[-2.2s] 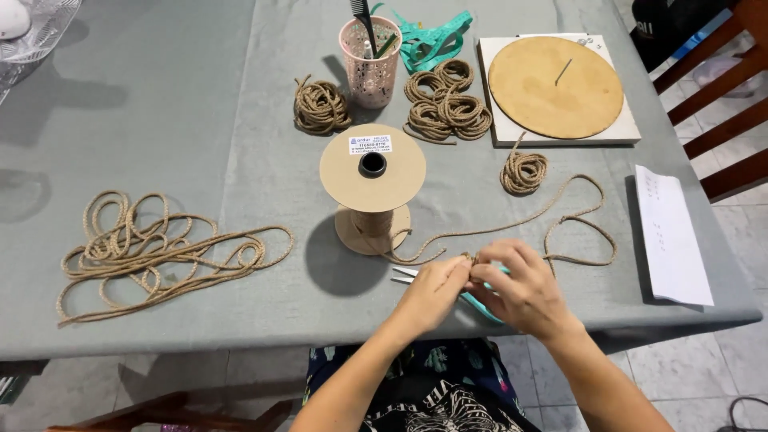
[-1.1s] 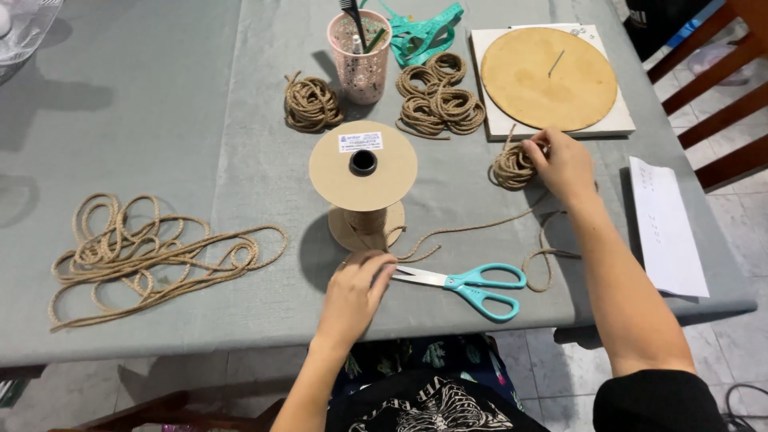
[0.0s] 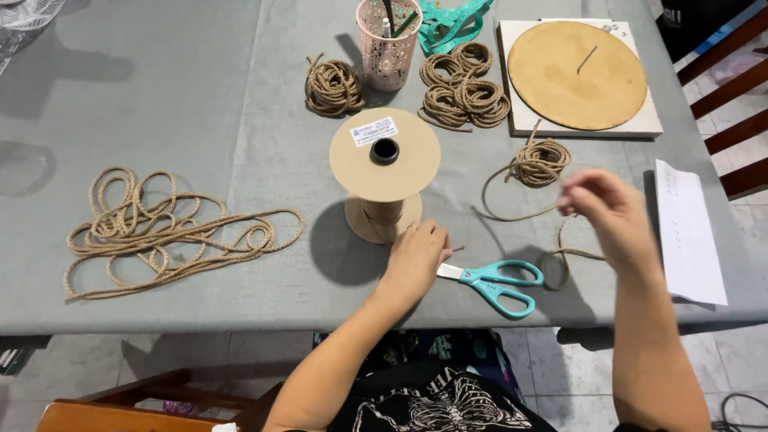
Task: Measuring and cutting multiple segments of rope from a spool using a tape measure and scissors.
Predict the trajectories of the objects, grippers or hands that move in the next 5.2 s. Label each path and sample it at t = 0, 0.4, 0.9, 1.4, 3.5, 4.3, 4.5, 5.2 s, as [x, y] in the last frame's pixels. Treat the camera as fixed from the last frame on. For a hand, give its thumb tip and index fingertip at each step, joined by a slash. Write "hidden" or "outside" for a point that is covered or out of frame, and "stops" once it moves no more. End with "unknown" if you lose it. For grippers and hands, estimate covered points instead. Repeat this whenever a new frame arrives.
cardboard rope spool: [384, 174] [384, 174] [384, 174] [384, 174] [368, 174] [379, 176] [385, 182] [392, 185]
brown rope segment: [558, 210] [584, 216] [581, 212] [580, 214] [527, 257] [564, 226] [540, 220] [548, 215]
brown rope segment: hidden hidden hidden hidden [515, 250] [457, 214] [468, 212] [490, 211]
left hand: [448, 252]/[440, 248] [457, 223]/[460, 218] [466, 226]/[469, 222] [456, 234]/[455, 245] [392, 228]/[393, 221] [403, 228]/[402, 235] [391, 231]/[394, 232] [358, 247]/[358, 249]
right hand: [571, 194]/[564, 183] [476, 232]/[473, 225] [464, 217]/[457, 203] [488, 203]/[472, 208] unknown

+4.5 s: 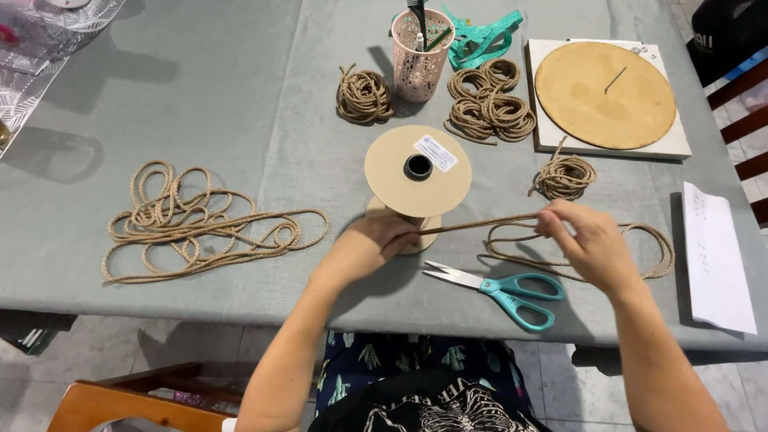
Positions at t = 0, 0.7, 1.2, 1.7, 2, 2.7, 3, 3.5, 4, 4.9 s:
cardboard rope spool: [414, 187] [420, 190] [440, 190] stops
teal-handled scissors: [497, 288] [497, 288] [497, 288] [497, 288] [497, 288] [566, 316] [527, 317] [490, 295] [521, 289] [534, 295]
brown rope segment: [564, 234] [572, 229] [587, 233] [600, 243] [596, 235] [600, 237] [600, 240] [599, 237] [598, 238] [569, 244]
brown rope segment: [492, 222] [512, 223] [545, 225] [555, 233] [579, 234] [594, 229] [593, 232] [585, 227] [590, 241] [590, 241]
left hand: [414, 236]/[417, 237] [381, 250]/[380, 252] [425, 272]/[438, 259] [427, 289]/[441, 294] [455, 278]/[468, 280] [454, 278]/[488, 251] [455, 276]/[485, 236] [462, 280]/[497, 242] [445, 273]/[478, 233] [460, 269]/[479, 231]
right hand: [539, 216]/[539, 231] [632, 204]/[629, 221] [650, 195]/[660, 212] [651, 193]/[663, 212] [627, 204]/[635, 189] [552, 339]/[565, 318] [519, 345]/[534, 329] [478, 320]/[477, 295] [512, 317]/[522, 292] [567, 220]/[564, 220]

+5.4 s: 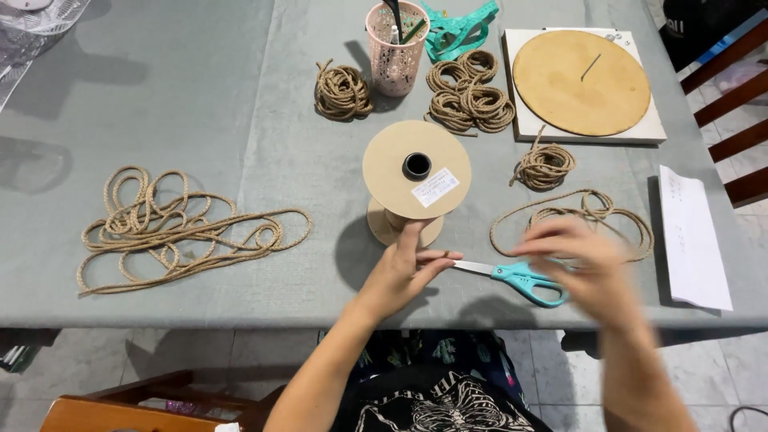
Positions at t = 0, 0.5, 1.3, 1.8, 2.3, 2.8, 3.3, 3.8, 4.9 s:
cardboard rope spool: [414, 185] [414, 185] [426, 186] [393, 170] [380, 179] [427, 162] [394, 192] [384, 181] [419, 187]
brown rope segment: [582, 216] [575, 227] [582, 229] [576, 227] [587, 232] [564, 234] [524, 230] [525, 226] [509, 229]
brown rope segment: hidden hidden [478, 220] [444, 209] [471, 198] [563, 197] [575, 198] [570, 214] [485, 219]
left hand: [451, 264]/[439, 217] [449, 273]/[431, 209] [451, 241]/[450, 246] [438, 241]/[429, 246] [428, 231]/[425, 242] [402, 232]/[404, 243] [386, 237]/[385, 235] [396, 244]/[393, 238] [391, 240]/[397, 234]
right hand: [535, 252]/[530, 241] [452, 267]/[443, 256] [511, 204]/[504, 200] [451, 183]/[443, 180] [519, 165]/[512, 163] [749, 160]/[737, 165] unknown

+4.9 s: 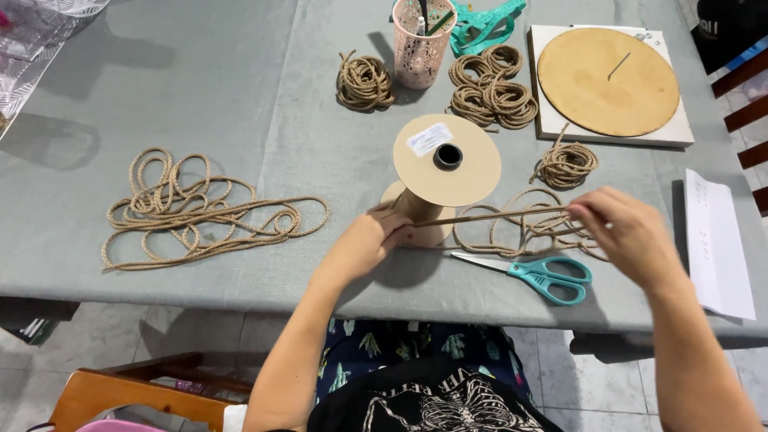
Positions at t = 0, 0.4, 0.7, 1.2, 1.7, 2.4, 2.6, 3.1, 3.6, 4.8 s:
cardboard rope spool: [440, 178] [426, 182] [423, 173] [431, 175] [427, 181] [440, 183] stops
teal-handled scissors: [524, 271] [524, 271] [524, 271] [524, 271] [524, 271] [524, 271] [524, 271] [525, 271] [567, 287] [495, 267]
brown rope segment: [528, 226] [558, 220] [555, 216] [605, 225] [596, 224] [537, 218] [539, 217] [574, 223] [580, 225] [581, 221]
brown rope segment: [504, 215] [545, 205] [542, 203] [622, 228] [615, 227] [607, 244] [602, 242] [614, 228] stops
left hand: [408, 231]/[414, 225] [395, 230]/[399, 232] [389, 230]/[388, 233] [422, 248]/[431, 239] [425, 241]/[430, 239] [464, 244]/[475, 249] [466, 243]/[482, 247] [454, 249]/[476, 206] [467, 255]/[487, 225] [465, 258]/[494, 227]
right hand: [573, 216]/[573, 213] [668, 188]/[668, 192] [679, 182]/[686, 184] [523, 230]/[511, 217] [486, 229]/[495, 239] [546, 196]/[550, 201] [550, 190]/[555, 195] [557, 288]/[542, 265] [572, 315]/[575, 286] [488, 290]/[479, 271]

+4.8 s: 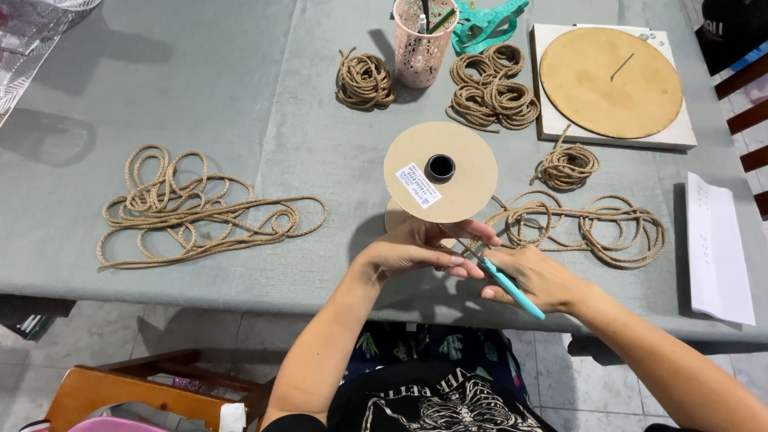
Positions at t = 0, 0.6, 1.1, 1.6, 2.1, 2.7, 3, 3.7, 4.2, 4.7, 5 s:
cardboard rope spool: [437, 182] [437, 182] [437, 182] [437, 182] [437, 182] [437, 182] [442, 194] [441, 192] [422, 186] [399, 173] [413, 171]
teal-handled scissors: [492, 270] [564, 277] stops
brown rope segment: [578, 226] [578, 224] [601, 227] [585, 227] [589, 224] [589, 226] [597, 226] [576, 222] [567, 221] [559, 222] [586, 219]
left hand: [461, 261]/[491, 230] [462, 266]/[488, 225] [457, 268]/[487, 225] [436, 261]/[430, 258] [469, 244]/[472, 238] [472, 253]/[473, 257] [464, 244]/[467, 247] [422, 243]/[436, 232] [412, 240]/[415, 231] [408, 238]/[411, 232] [438, 235]/[439, 241]
right hand: [484, 293]/[476, 273] [587, 288]/[564, 258] [480, 232]/[478, 233] [667, 204]/[669, 193] [480, 247]/[481, 238] [464, 251]/[460, 243] [520, 211]/[514, 207] [733, 163]/[716, 170] unknown

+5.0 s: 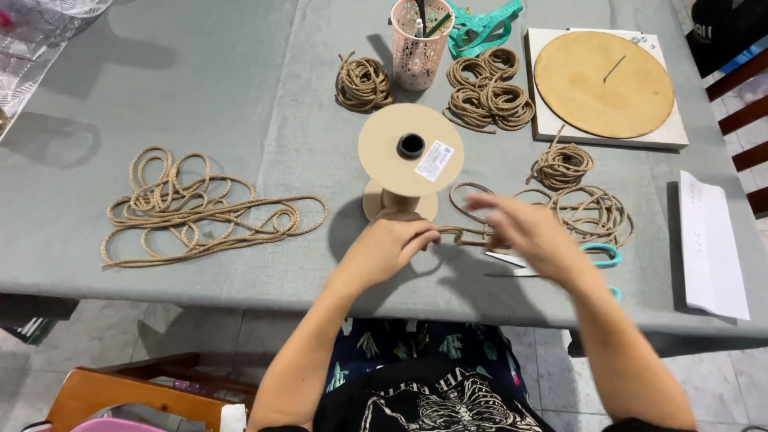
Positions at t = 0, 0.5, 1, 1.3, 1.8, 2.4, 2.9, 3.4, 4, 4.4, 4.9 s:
cardboard rope spool: [408, 167] [421, 176] [414, 187] [416, 188] [411, 189] [442, 192] [444, 192] [444, 194] [439, 195] [442, 196] [444, 191]
teal-handled scissors: [564, 270] [564, 270] [564, 270] [564, 270] [564, 270] [564, 270] [564, 270] [562, 269] [573, 281] [534, 287] [513, 273]
brown rope segment: [582, 216] [528, 221] [561, 213] [565, 211] [583, 213] [529, 219] [535, 218] [572, 218] stops
left hand: [435, 233]/[437, 240] [415, 229]/[421, 230] [401, 231]/[405, 225] [402, 237]/[412, 235] [439, 243]/[437, 248] [439, 236]/[441, 244] [452, 236]/[451, 231] [458, 238]/[465, 238] [463, 246]/[472, 233] [455, 256]/[472, 222] [454, 257]/[473, 229]
right hand: [493, 215]/[475, 200] [532, 202]/[530, 203] [655, 161]/[655, 169] [721, 142]/[716, 149] [486, 224]/[470, 210] [528, 194]/[528, 197] [525, 182]/[535, 189] [597, 299]/[573, 272] [595, 307]/[583, 271] [525, 317]/[541, 298] [510, 302]/[515, 280]

